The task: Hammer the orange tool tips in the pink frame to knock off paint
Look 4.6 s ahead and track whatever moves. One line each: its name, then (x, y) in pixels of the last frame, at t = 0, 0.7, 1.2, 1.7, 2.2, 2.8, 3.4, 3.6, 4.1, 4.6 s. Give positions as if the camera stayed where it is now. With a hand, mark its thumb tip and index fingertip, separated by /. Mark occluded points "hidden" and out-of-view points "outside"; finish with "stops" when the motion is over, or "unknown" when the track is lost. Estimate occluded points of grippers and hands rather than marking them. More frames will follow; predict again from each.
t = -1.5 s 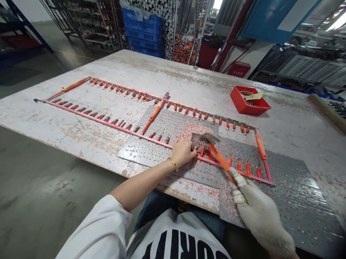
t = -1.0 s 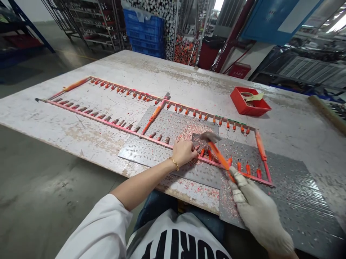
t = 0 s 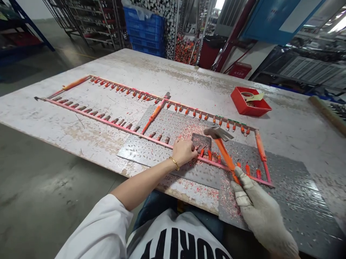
orange-handled claw hammer: (225, 153) (214, 165) (214, 163) (215, 160) (215, 159) (224, 155) (226, 151) (220, 157) (221, 155) (223, 153)
right hand: (238, 189)/(231, 168) (233, 188)/(223, 170) (234, 188)/(224, 170) (234, 185)/(225, 167) (233, 184)/(224, 167) (243, 187)/(234, 166) (243, 183)/(234, 163) (239, 182)/(229, 164) (240, 181)/(231, 164) (242, 179)/(235, 162)

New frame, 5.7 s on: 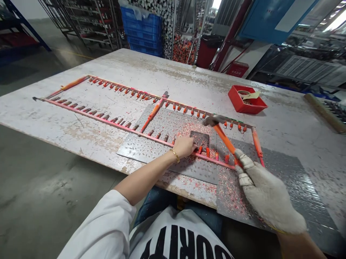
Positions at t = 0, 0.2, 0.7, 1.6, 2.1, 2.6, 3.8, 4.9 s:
orange-handled claw hammer: (225, 140) (214, 154) (216, 154) (215, 153) (216, 154) (216, 156) (221, 151) (212, 157)
right hand: (241, 171)/(234, 152) (235, 173)/(223, 157) (236, 174)/(226, 159) (236, 173)/(226, 158) (237, 175)/(226, 160) (237, 176)/(225, 161) (240, 183)/(230, 163) (230, 182)/(218, 167)

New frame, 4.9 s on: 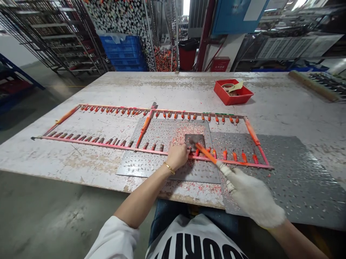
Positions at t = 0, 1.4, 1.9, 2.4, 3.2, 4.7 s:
orange-handled claw hammer: (210, 157) hidden (207, 162) (208, 163) (217, 151) (212, 154)

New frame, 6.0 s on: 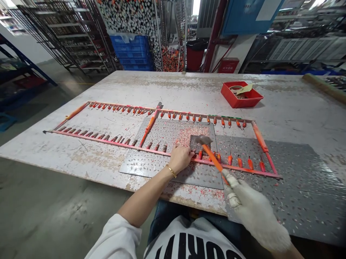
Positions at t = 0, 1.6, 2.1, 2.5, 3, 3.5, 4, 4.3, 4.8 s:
orange-handled claw hammer: hidden hidden (214, 155) (221, 155) (214, 164) (214, 161) (214, 163) (216, 163) (240, 164)
left hand: (193, 153)/(189, 157) (192, 152)/(188, 157) (192, 151)/(188, 156) (192, 152)/(188, 156) (192, 154)/(187, 156) (190, 153)/(187, 159) (190, 153)/(188, 159) (191, 154)/(188, 158) (191, 161)/(187, 157)

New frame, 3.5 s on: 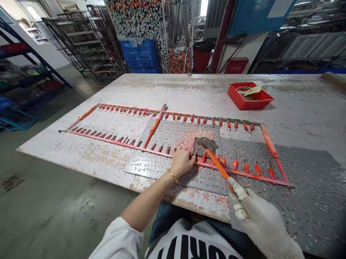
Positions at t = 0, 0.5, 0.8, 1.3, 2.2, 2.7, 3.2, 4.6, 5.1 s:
orange-handled claw hammer: (218, 165) (219, 167) (221, 167) (246, 170) (220, 160) (221, 160) (220, 161) (220, 163) (221, 164)
left hand: (194, 156)/(190, 161) (194, 156)/(191, 161) (194, 156)/(191, 160) (194, 163)/(190, 159) (194, 154)/(194, 154) (198, 155)/(197, 156) stops
right hand: (239, 203)/(225, 180) (239, 201)/(227, 182) (240, 200)/(232, 182) (252, 199)/(256, 185) (243, 188)/(232, 171) (246, 190)/(232, 168) (244, 188)/(231, 169) (245, 189)/(231, 171) (248, 191)/(237, 172)

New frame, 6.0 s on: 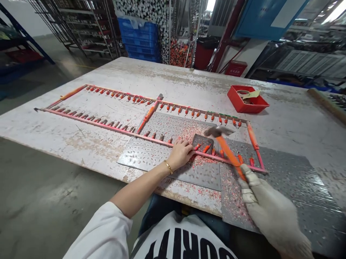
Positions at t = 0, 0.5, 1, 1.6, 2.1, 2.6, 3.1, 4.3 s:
orange-handled claw hammer: (229, 153) (223, 157) (218, 160) (226, 155) (218, 161) (227, 160) (218, 159) (225, 165)
right hand: (249, 185)/(244, 163) (244, 186)/(237, 166) (231, 186)/(226, 171) (235, 188)/(232, 167) (236, 192)/(230, 172) (236, 189)/(228, 178) (237, 191)/(227, 170) (231, 192)/(231, 177)

